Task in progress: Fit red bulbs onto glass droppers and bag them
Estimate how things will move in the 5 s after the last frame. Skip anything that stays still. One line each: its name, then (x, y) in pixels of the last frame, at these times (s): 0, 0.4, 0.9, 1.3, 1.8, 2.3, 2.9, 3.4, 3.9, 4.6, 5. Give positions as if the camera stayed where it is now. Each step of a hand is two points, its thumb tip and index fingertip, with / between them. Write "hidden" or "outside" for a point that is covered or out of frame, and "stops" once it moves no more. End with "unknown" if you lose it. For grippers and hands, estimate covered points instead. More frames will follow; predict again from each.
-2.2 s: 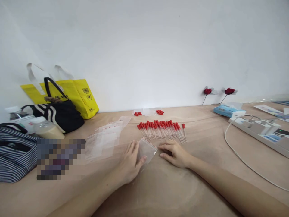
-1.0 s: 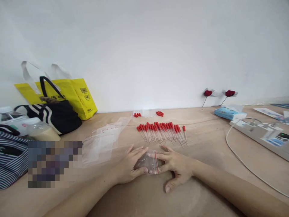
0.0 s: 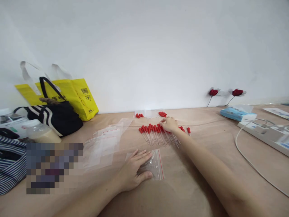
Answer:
glass dropper with red bulb: hidden (177, 143) (167, 155) (156, 168) stops
glass dropper with red bulb: (190, 136) (190, 136) (190, 136) (190, 136) (191, 137) (196, 135) (180, 149) (161, 162) (153, 162) stops
glass dropper with red bulb: hidden hidden hidden hidden hidden (187, 138) (187, 138) (187, 138) (187, 138) (187, 135) (184, 146)
left hand: (152, 175)/(154, 154) (152, 174)/(153, 152) (154, 174)/(154, 151) (158, 171)/(157, 154) (149, 175)/(153, 160) (150, 176)/(153, 161) (149, 175)/(152, 157) stops
right hand: (160, 123)/(161, 124) (185, 129)/(184, 132) (174, 148)/(173, 148) (165, 167)/(164, 167) (182, 134)/(182, 136) (192, 125)/(194, 127) (188, 139)/(188, 139) (169, 161)/(171, 158) (166, 158)/(164, 160) (183, 123)/(185, 127) (192, 131)/(191, 136)

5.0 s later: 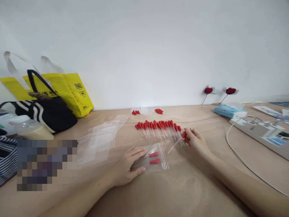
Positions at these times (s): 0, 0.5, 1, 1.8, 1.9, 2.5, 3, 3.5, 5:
glass dropper with red bulb: (178, 141) (172, 146) (156, 155) (148, 156) (148, 156) (148, 156) (148, 156) hidden hidden
glass dropper with red bulb: (182, 134) (182, 134) (182, 134) (182, 134) (181, 134) (174, 139) (166, 143) (153, 151) (148, 152)
right hand: (186, 127)/(185, 132) (180, 135)/(179, 140) (164, 155)/(164, 150) (180, 126)/(178, 127) (179, 126)/(177, 127) (185, 126)/(184, 126) (173, 136)/(175, 137) (157, 148)/(160, 145) (185, 120)/(188, 126)

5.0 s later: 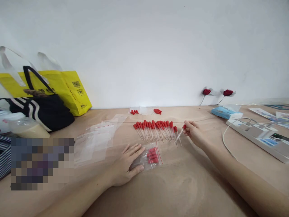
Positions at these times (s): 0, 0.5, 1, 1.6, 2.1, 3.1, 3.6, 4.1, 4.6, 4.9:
clear zip bag: hidden (144, 157) (145, 158) (145, 159) (144, 157) (144, 158) (144, 158) (143, 160) (137, 164) (121, 155)
glass dropper with red bulb: (180, 134) (162, 141) (153, 147) (150, 151) (146, 152) (145, 151) hidden hidden hidden hidden
right hand: (183, 121)/(186, 126) (168, 134)/(170, 137) (155, 144)/(156, 148) (154, 148)/(154, 154) (154, 148)/(153, 146) (152, 150)/(152, 150) (155, 151)/(155, 150) (163, 149)/(161, 147) (163, 162)/(158, 158) (163, 164)/(159, 162)

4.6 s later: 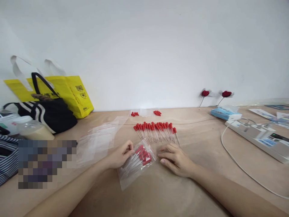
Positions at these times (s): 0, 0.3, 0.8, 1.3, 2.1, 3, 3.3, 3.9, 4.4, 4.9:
clear zip bag: (136, 163) (122, 155) (124, 139) stops
clear zip bag: hidden hidden hidden (89, 150) hidden (146, 157) (146, 158) (147, 158) (147, 158) (150, 161)
glass dropper with red bulb: (177, 136) (177, 136) (177, 136) (177, 136) (177, 136) (176, 136) (176, 136) (172, 143) (151, 159) (151, 164)
left hand: (136, 151)/(132, 152) (117, 147)/(120, 147) (115, 135)/(115, 130) (100, 133)/(101, 133) unknown
right hand: (162, 162)/(157, 158) (162, 164)/(158, 162) (162, 164)/(158, 161) (162, 163)/(158, 161) (163, 169)/(155, 162) (172, 133)/(171, 135) (175, 129)/(174, 129) (180, 131)/(183, 131) (160, 157)/(162, 154) (159, 159)/(158, 160)

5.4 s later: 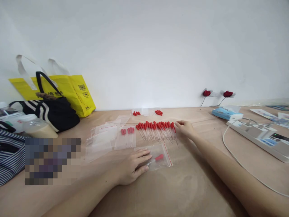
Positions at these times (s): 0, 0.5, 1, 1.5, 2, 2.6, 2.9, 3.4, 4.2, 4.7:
glass dropper with red bulb: (175, 131) (176, 131) (180, 143) (162, 153) (155, 155) (153, 163) stops
glass dropper with red bulb: hidden (177, 135) (177, 135) (177, 135) (177, 135) (177, 135) (177, 135) (177, 136) (156, 153) (153, 155)
left hand: (147, 168)/(154, 157) (147, 168)/(153, 157) (148, 168)/(154, 155) (147, 168)/(152, 151) (146, 167)/(151, 151) (146, 168)/(151, 151) (147, 168)/(151, 152) (147, 169)/(151, 153) (147, 168)/(151, 149) (146, 168)/(152, 150)
right hand: (175, 123)/(174, 125) (175, 121)/(175, 125) (188, 131)/(185, 132) (168, 150)/(168, 151) (163, 148)/(162, 152) (163, 156)/(160, 158) (174, 131)/(174, 132) (179, 126)/(179, 130) (164, 151)/(164, 150) (173, 127)/(171, 128)

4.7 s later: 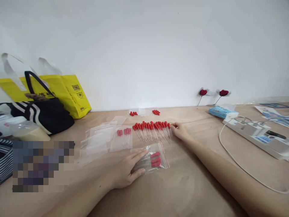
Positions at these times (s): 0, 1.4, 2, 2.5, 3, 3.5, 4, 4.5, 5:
glass dropper with red bulb: (171, 131) (151, 154) (149, 155) (149, 155) (149, 155) (149, 155) (149, 155) hidden hidden
glass dropper with red bulb: hidden hidden hidden (168, 130) (168, 130) (169, 134) (172, 140) (155, 150) (148, 155)
right hand: (170, 127)/(169, 128) (159, 151)/(160, 148) (164, 134)/(166, 137) (165, 122)/(165, 122) (166, 121)/(166, 121) unknown

